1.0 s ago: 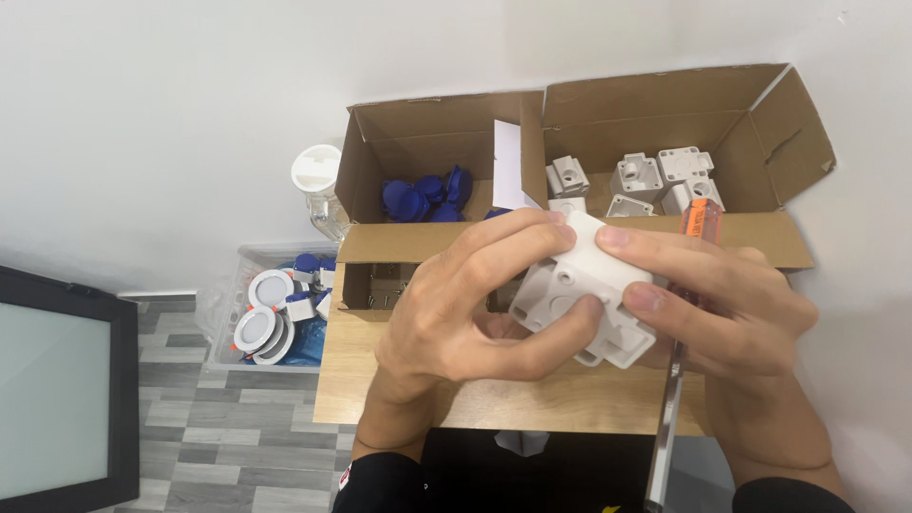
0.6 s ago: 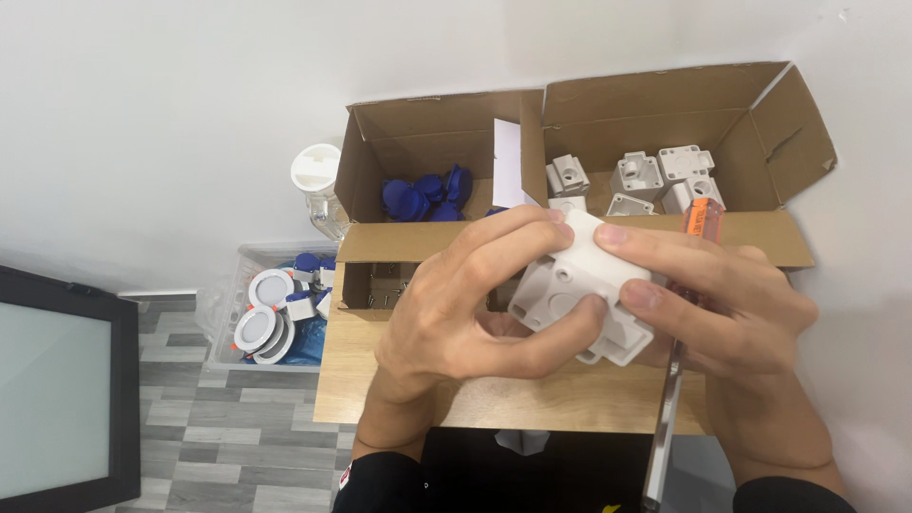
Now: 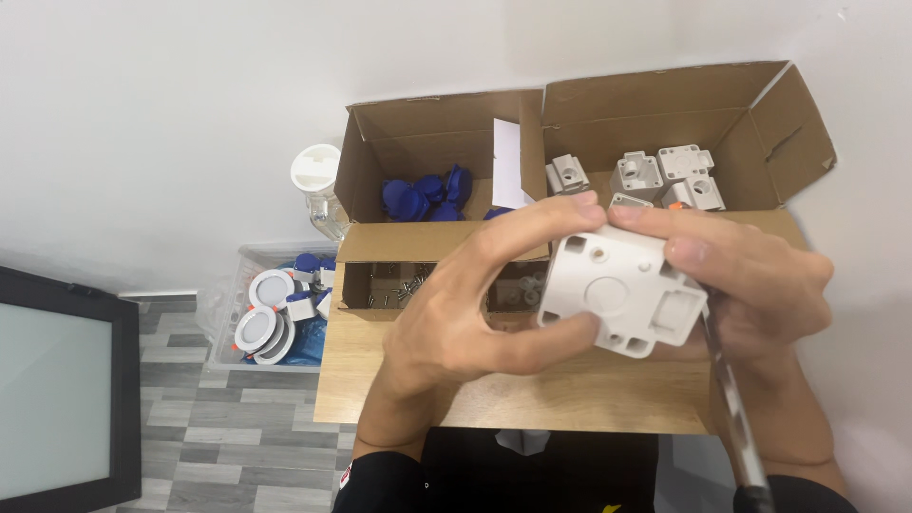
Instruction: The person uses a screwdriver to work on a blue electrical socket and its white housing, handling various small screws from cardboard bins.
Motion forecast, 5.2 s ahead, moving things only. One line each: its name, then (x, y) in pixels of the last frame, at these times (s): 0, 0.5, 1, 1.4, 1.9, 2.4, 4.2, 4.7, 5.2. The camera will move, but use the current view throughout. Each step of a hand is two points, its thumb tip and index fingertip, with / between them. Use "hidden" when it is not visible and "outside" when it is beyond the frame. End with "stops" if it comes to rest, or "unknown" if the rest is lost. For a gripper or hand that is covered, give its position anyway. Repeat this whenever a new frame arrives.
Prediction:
white plastic socket housing: (621, 291) (620, 290) (599, 262) (603, 259) (629, 179) (646, 132) (597, 182) stops
orange-handled screwdriver: (717, 349) (719, 345) (699, 325) (706, 323) (710, 254) (678, 157) hidden hidden (723, 155)
clear pitcher with white lid: (323, 192) (323, 192) (323, 192) (323, 192) (323, 192) (323, 192) (323, 192) (319, 193) (201, 202)
left hand: (589, 328)/(578, 227) (591, 348)/(592, 215) (601, 315)/(592, 206) (594, 311)/(591, 187) (573, 254)/(561, 175) (542, 237)/(528, 244) (268, 192)/(276, 204) (289, 189)/(314, 206) (82, 186)/(100, 248)
right hand: (633, 295)/(675, 245) (633, 295)/(669, 243) (610, 298)/(639, 216) (616, 293)/(649, 215) (631, 232)/(682, 138) (636, 164)/(676, 109) unknown

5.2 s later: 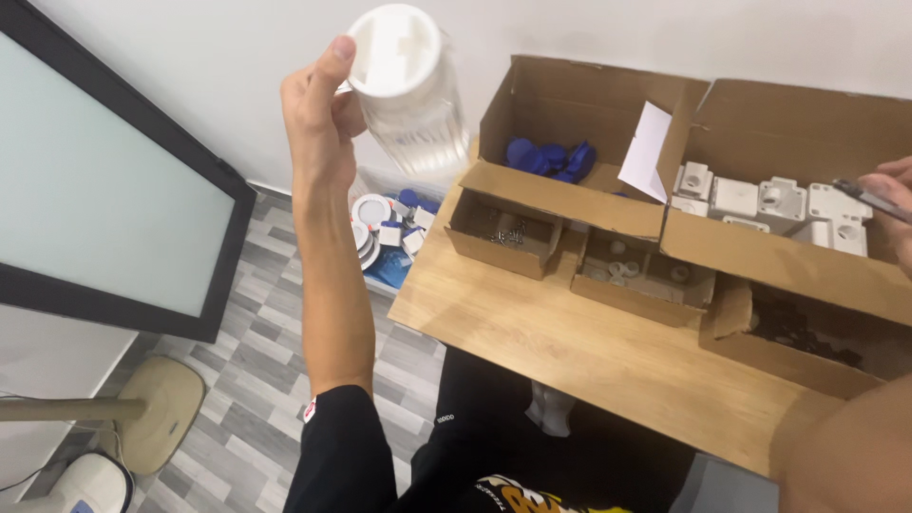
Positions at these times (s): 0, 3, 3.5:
orange-handled screwdriver: (891, 209) hidden (676, 396)
clear pitcher with white lid: (408, 88) (367, 216) (372, 161)
left hand: (348, 44)/(329, 101) (250, 142)/(277, 148) (316, 136)/(325, 173)

